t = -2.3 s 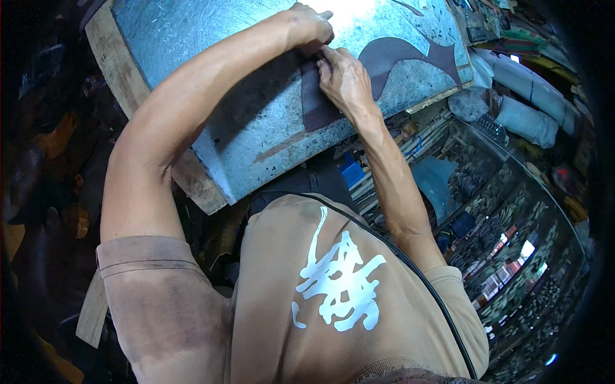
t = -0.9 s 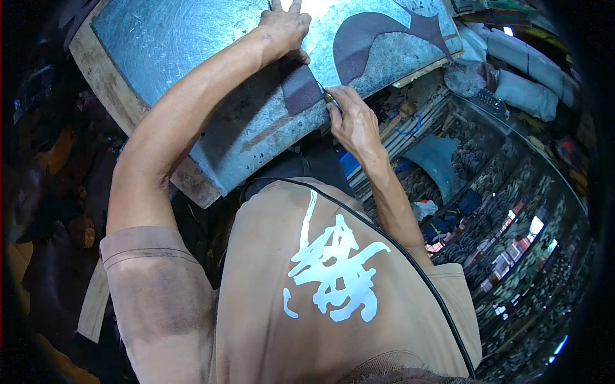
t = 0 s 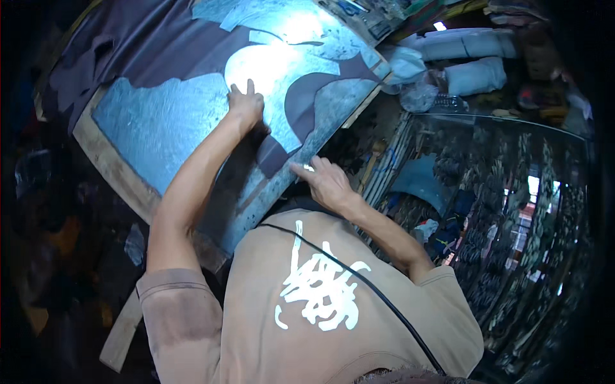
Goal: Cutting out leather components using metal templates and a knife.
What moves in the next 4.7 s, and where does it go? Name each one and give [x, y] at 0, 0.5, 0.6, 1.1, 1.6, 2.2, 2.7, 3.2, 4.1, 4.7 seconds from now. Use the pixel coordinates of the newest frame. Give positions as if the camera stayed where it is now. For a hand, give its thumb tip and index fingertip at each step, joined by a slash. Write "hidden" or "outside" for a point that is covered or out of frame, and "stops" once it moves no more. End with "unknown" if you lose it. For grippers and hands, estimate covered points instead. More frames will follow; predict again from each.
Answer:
small cutting knife: [307, 168] [300, 156] [314, 164] [425, 38] outside [301, 139] [293, 146] [302, 144] [309, 139] [310, 135]
small dark leather offcut: [272, 156] [273, 152] [283, 159] [407, 36] hidden hidden hidden hidden hidden hidden
left hand: [267, 122]/[258, 99] [268, 109]/[265, 97] [267, 102]/[267, 95] [262, 120]/[259, 90] [261, 131]/[256, 100] [278, 134]/[259, 104] [277, 138]/[261, 100] [282, 144]/[261, 102] unknown
right hand: [315, 178]/[295, 164] [306, 167]/[286, 152] [319, 177]/[300, 160] [427, 41]/[420, 26] outside [316, 128]/[301, 132] [315, 135]/[294, 139] [323, 132]/[303, 135] [328, 129]/[312, 132] [326, 122]/[311, 126]

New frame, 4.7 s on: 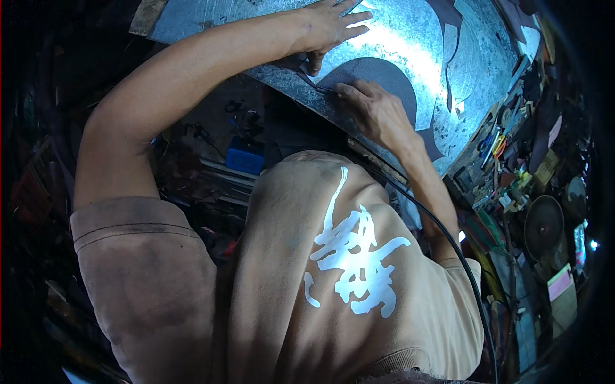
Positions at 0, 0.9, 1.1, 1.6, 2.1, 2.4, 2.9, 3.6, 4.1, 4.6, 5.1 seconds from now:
small cutting knife: [329, 90] [325, 86] [324, 85] [325, 79] [352, 61] [367, 57] [390, 64] [406, 78] [415, 96] [413, 95] [414, 109]
right hand: [352, 109]/[342, 89] [347, 94]/[336, 79] [347, 92]/[334, 78] [357, 77]/[335, 73] [376, 64]/[360, 54] [384, 60]/[372, 51] [402, 73]/[394, 61] [412, 88]/[410, 78] [419, 108]/[418, 98] [417, 107]/[417, 99] [418, 120]/[418, 111]

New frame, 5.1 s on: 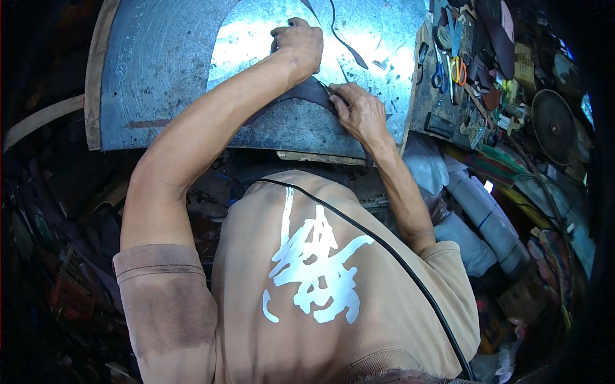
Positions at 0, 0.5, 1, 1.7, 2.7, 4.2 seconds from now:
small cutting knife: [328, 90] [343, 111] [353, 131] [340, 58] [363, 117] [328, 123]
left hand: [312, 66]/[304, 30] [322, 84]/[306, 34] [323, 85]/[308, 30] [325, 96]/[323, 57] [333, 101]/[334, 72] [340, 101]/[349, 74]
right hand: [337, 98]/[335, 89] [343, 112]/[343, 105] [352, 132]/[352, 123] [340, 64]/[342, 55] [360, 124]/[366, 116] [323, 124]/[332, 125]

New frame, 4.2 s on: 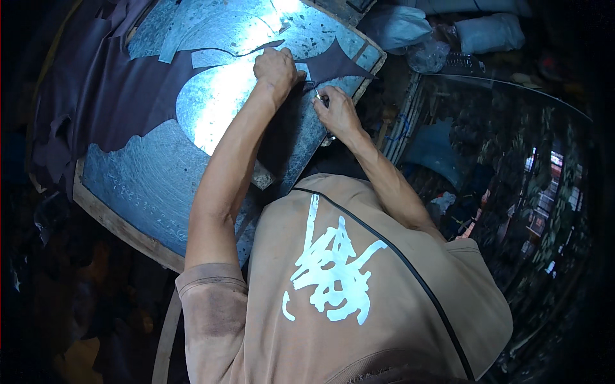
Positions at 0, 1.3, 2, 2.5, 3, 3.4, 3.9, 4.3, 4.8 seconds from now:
small cutting knife: [317, 94] outside outside [216, 36] [175, 103] [178, 109] [179, 101] [185, 81] [209, 65]
long curved dark leather offcut: [300, 90] [317, 24] outside hidden hidden hidden hidden hidden hidden
left hand: [303, 75]/[281, 57] [285, 85]/[267, 75] [291, 79]/[274, 76] [243, 82]/[210, 96] [246, 85]/[205, 101] [247, 86]/[206, 100] [247, 86]/[198, 96] stops
right hand: [316, 98]/[321, 92] outside outside [222, 46]/[210, 42] [179, 104]/[172, 112] [180, 108]/[174, 117] [179, 99]/[175, 103] [186, 83]/[180, 85] [210, 68]/[205, 65]

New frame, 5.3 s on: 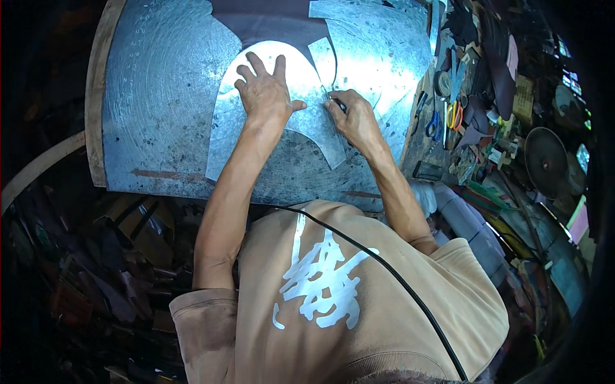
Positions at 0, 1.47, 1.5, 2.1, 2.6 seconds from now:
small cutting knife: [338, 103] [377, 187] [377, 186] [382, 183] [384, 184]
U-shaped metal template: [271, 88] [356, 110] [355, 110] [361, 108] [361, 108]
U-shaped dark leather piece: hidden [260, 65] [253, 56] [116, 103] [113, 112]
left hand: [299, 104]/[278, 57] [256, 20]/[258, 7] [246, 9]/outside [119, 159]/[123, 153] [106, 139]/[109, 136]
right hand: [329, 104]/[333, 96] [363, 181]/[386, 173] [365, 182]/[387, 174] [370, 179]/[391, 169] [373, 179]/[394, 170]

